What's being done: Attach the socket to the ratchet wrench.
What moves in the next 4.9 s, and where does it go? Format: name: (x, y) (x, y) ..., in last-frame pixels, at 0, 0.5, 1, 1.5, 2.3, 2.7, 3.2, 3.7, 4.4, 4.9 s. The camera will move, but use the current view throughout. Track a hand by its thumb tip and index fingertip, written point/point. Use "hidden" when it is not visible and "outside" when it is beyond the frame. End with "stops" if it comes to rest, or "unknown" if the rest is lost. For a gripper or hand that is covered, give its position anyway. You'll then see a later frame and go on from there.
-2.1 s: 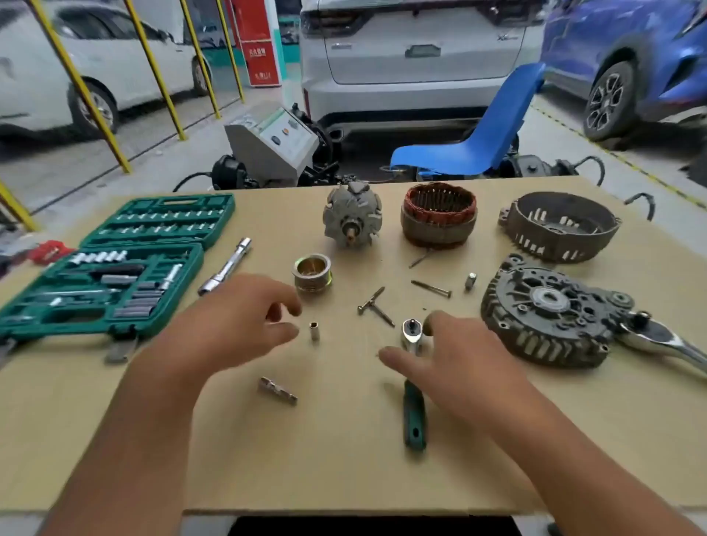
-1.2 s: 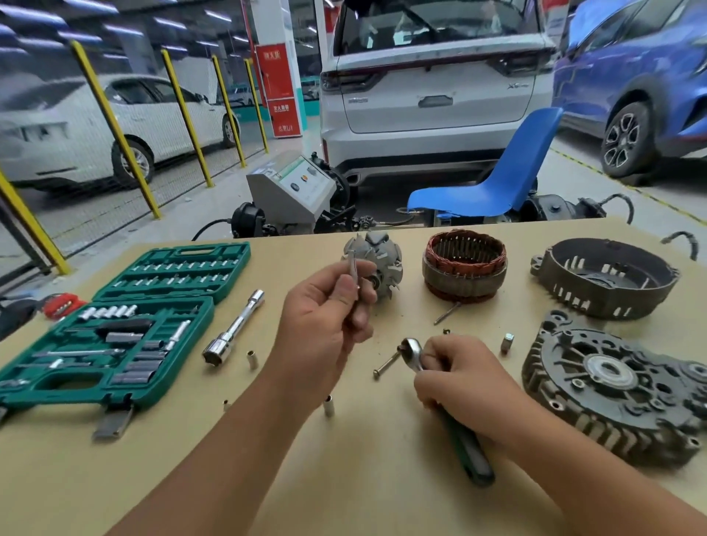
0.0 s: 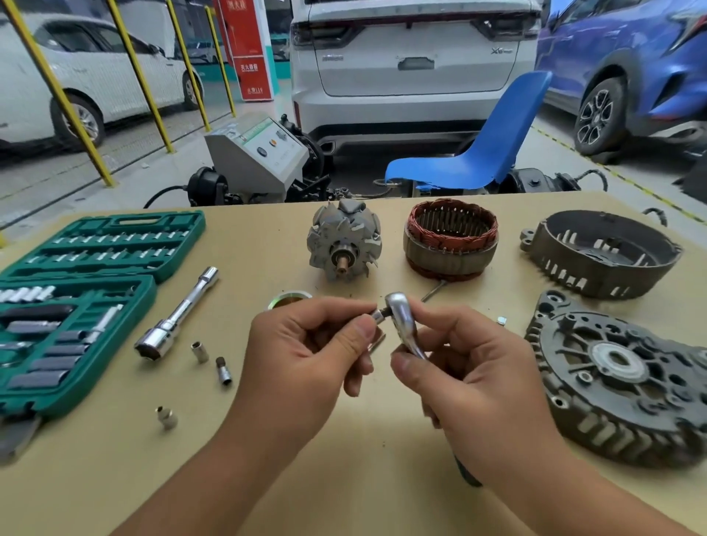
small ratchet wrench with green-black handle: (431, 387) (420, 354) (434, 407) (430, 404) (481, 407) (473, 418) (466, 427) (482, 427) (504, 431) (484, 423)
short chrome extension bar: (377, 317) (368, 335) (364, 325) (371, 324) (413, 301) (413, 310) (408, 315) (418, 329) (422, 334) (410, 331)
small chrome socket: (289, 415) (289, 415) (289, 415) (289, 415) (289, 415) (304, 405) (320, 341) (382, 329) (387, 330) (362, 314)
left hand: (368, 324)/(381, 313) (368, 327)/(389, 337) (382, 333)/(377, 322) (389, 336)/(380, 318) (343, 313)/(334, 318) (321, 423)/(318, 402) (322, 353)/(307, 333) (380, 337)/(393, 327) (368, 350)/(385, 327) (352, 290)/(370, 312)
right hand: (393, 363)/(397, 306) (404, 370)/(405, 333) (394, 360)/(399, 316) (383, 375)/(394, 325) (426, 315)/(426, 275) (438, 302)/(432, 300) (432, 307)/(427, 312) (440, 325)/(453, 331) (445, 327)/(446, 346) (445, 323)/(444, 340)

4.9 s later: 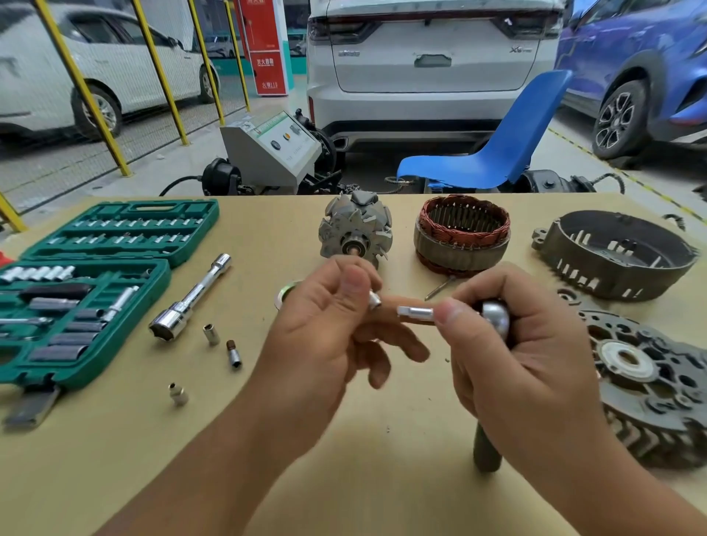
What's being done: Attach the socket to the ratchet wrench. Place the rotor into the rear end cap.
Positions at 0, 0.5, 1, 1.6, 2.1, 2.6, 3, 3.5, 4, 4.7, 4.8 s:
small ratchet wrench with green-black handle: (492, 387) (496, 384) (486, 387) (434, 401) (253, 250) (293, 266) stops
short chrome extension bar: (420, 315) (420, 322) (420, 322) (381, 354) hidden hidden hidden (255, 287) stops
small chrome socket: (372, 300) (384, 314) hidden hidden hidden hidden hidden (235, 284) stops
light gray perforated alternator end cap: (632, 374) (632, 374) (632, 374) (632, 374) (632, 374) (632, 374) (632, 374) (663, 383) (682, 337) (453, 406) (451, 418)
left hand: (364, 274)/(381, 297) (407, 327)/(398, 312) (407, 303)/(410, 328) (434, 341)/(420, 347) (256, 239)/(268, 243) (277, 267)/(283, 260) (314, 258)/(317, 257) (420, 322)/(410, 301) (440, 335)/(435, 306) (388, 354)/(406, 329) (396, 370)/(410, 341)
right hand: (454, 308)/(452, 326) (456, 312)/(460, 333) (438, 317)/(449, 338) (446, 297)/(414, 325) (495, 257)/(495, 270) (562, 230)/(573, 236) (446, 261)/(454, 237) (611, 394)/(562, 293) (638, 401)/(628, 235) (569, 266)/(585, 279) (578, 256)/(613, 230)

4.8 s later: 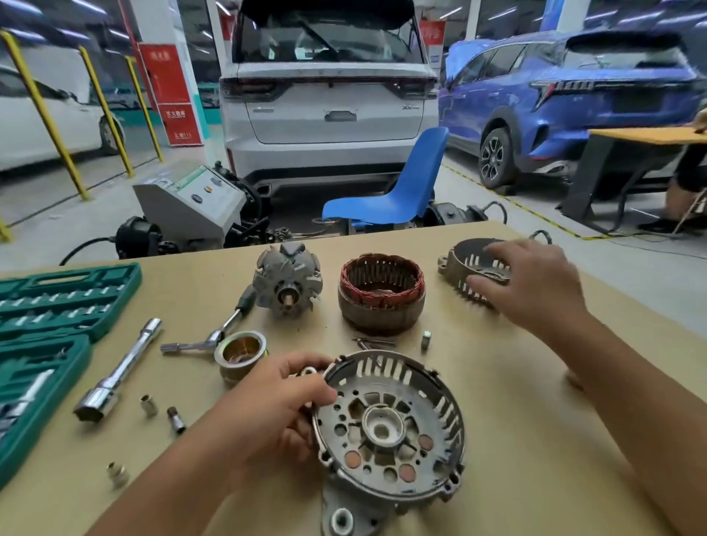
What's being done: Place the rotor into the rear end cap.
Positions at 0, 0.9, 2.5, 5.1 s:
light gray perforated alternator end cap: (387, 429) (379, 433) (355, 465) (355, 465)
dark gray alternator end cap with bearing: (484, 269) (524, 347) (502, 396) (480, 324)
left hand: (338, 399)/(347, 371) (322, 391)/(333, 356) (310, 291)/(299, 238) unknown
right hand: (466, 278)/(487, 254) (514, 415)/(554, 413) (465, 353)/(463, 343) (492, 287)/(501, 271)

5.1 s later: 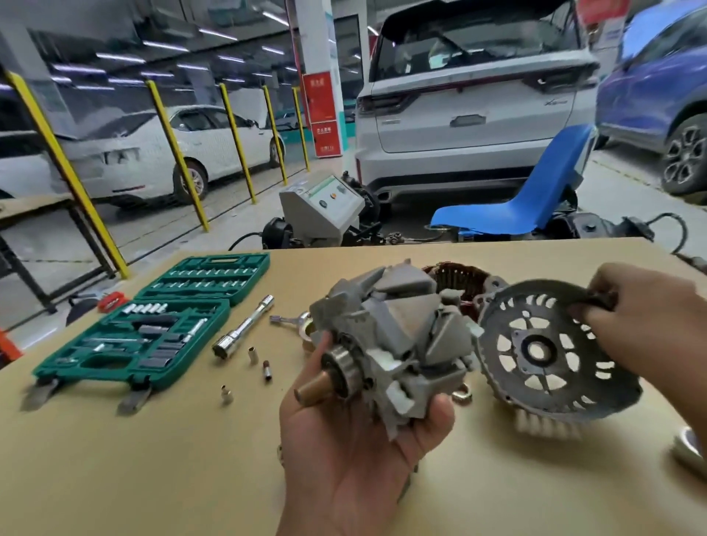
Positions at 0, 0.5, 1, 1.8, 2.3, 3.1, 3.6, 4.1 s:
dark gray alternator end cap with bearing: (552, 349) (557, 379) (593, 384) (593, 384) (595, 401) (598, 399) (583, 387) (570, 392)
claw-pole alternator rotor: hidden hidden (517, 297) (589, 295) (554, 321) (560, 332) (551, 329) (574, 344)
right hand: (576, 312)/(589, 295) (565, 308)/(599, 321) (606, 258)/(562, 266) (571, 338)/(573, 252) (534, 349)/(549, 273) (548, 339)/(560, 286) (501, 284)/(553, 281) (562, 253)/(607, 278)

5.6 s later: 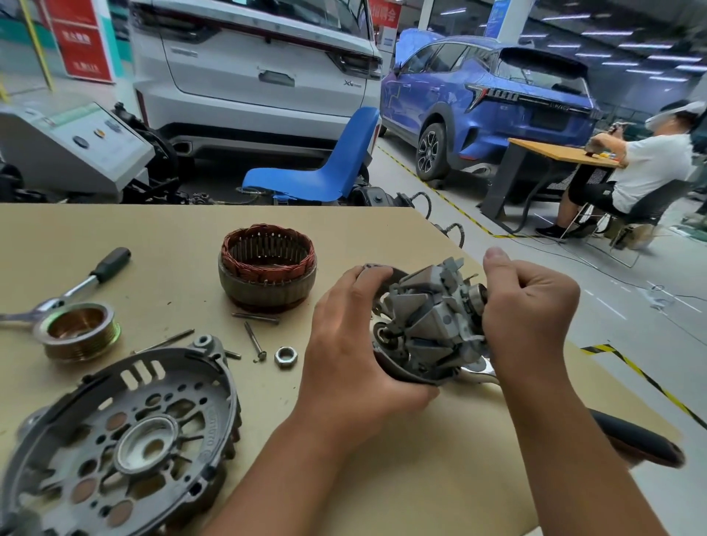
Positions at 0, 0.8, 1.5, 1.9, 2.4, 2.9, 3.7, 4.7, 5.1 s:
dark gray alternator end cap with bearing: (392, 337) (399, 352) (403, 345) (412, 313) (400, 273) (397, 270) (415, 255) (420, 247) (414, 240)
claw-pole alternator rotor: (433, 320) (416, 319) (410, 314) (404, 272) (395, 280) (392, 274) (415, 246) (421, 226) (413, 220)
left hand: (439, 382)/(404, 273) (442, 391)/(398, 272) (434, 385)/(389, 272) (446, 315)/(390, 222) (377, 282)/(401, 222) (376, 271)/(396, 248) (430, 214)/(415, 244) (434, 208)/(402, 236) (419, 212)/(394, 235)
right hand: (491, 251)/(512, 306) (431, 239)/(472, 284) (401, 410)/(428, 299) (406, 354)/(407, 241) (418, 260)/(398, 238) (422, 268)/(410, 225) (445, 219)/(422, 228) (443, 229)/(417, 239) (439, 222)/(414, 236)

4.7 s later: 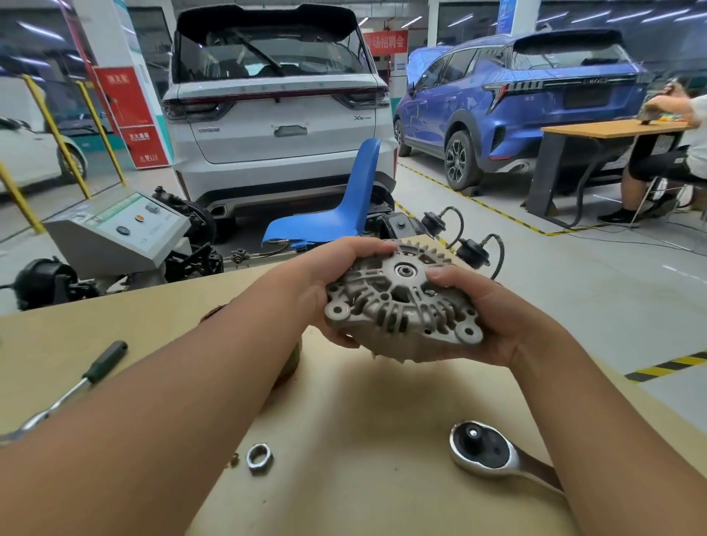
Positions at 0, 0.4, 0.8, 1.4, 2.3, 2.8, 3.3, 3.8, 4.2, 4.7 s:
dark gray alternator end cap with bearing: (403, 301) (394, 295) (374, 372) (321, 531) outside (379, 448) (365, 524) (339, 531) (342, 519) (342, 519)
claw-pole alternator rotor: (405, 273) (394, 268) (368, 322) (312, 459) (350, 515) (371, 386) (374, 455) (348, 473) stops
stator ring with copper windings: (282, 359) (282, 359) (282, 359) (282, 359) (282, 359) (282, 359) (282, 359) (282, 359) (257, 343) (253, 322)
left hand: (407, 256)/(390, 286) (389, 264)/(380, 286) (343, 328)/(360, 336) (291, 492)/outside (321, 535)/(329, 474) (345, 511)/(353, 382) (310, 515)/(356, 393) (261, 452)/(314, 348) (275, 366)/(248, 312) (270, 342)/(234, 311)
right hand: (421, 280)/(400, 291) (412, 274)/(394, 289) (408, 349)/(361, 332) (339, 491)/(329, 447) outside/(372, 433) outside/(416, 392) outside/(385, 494) outside/(343, 486) outside/(438, 490) (447, 511)/(535, 411)

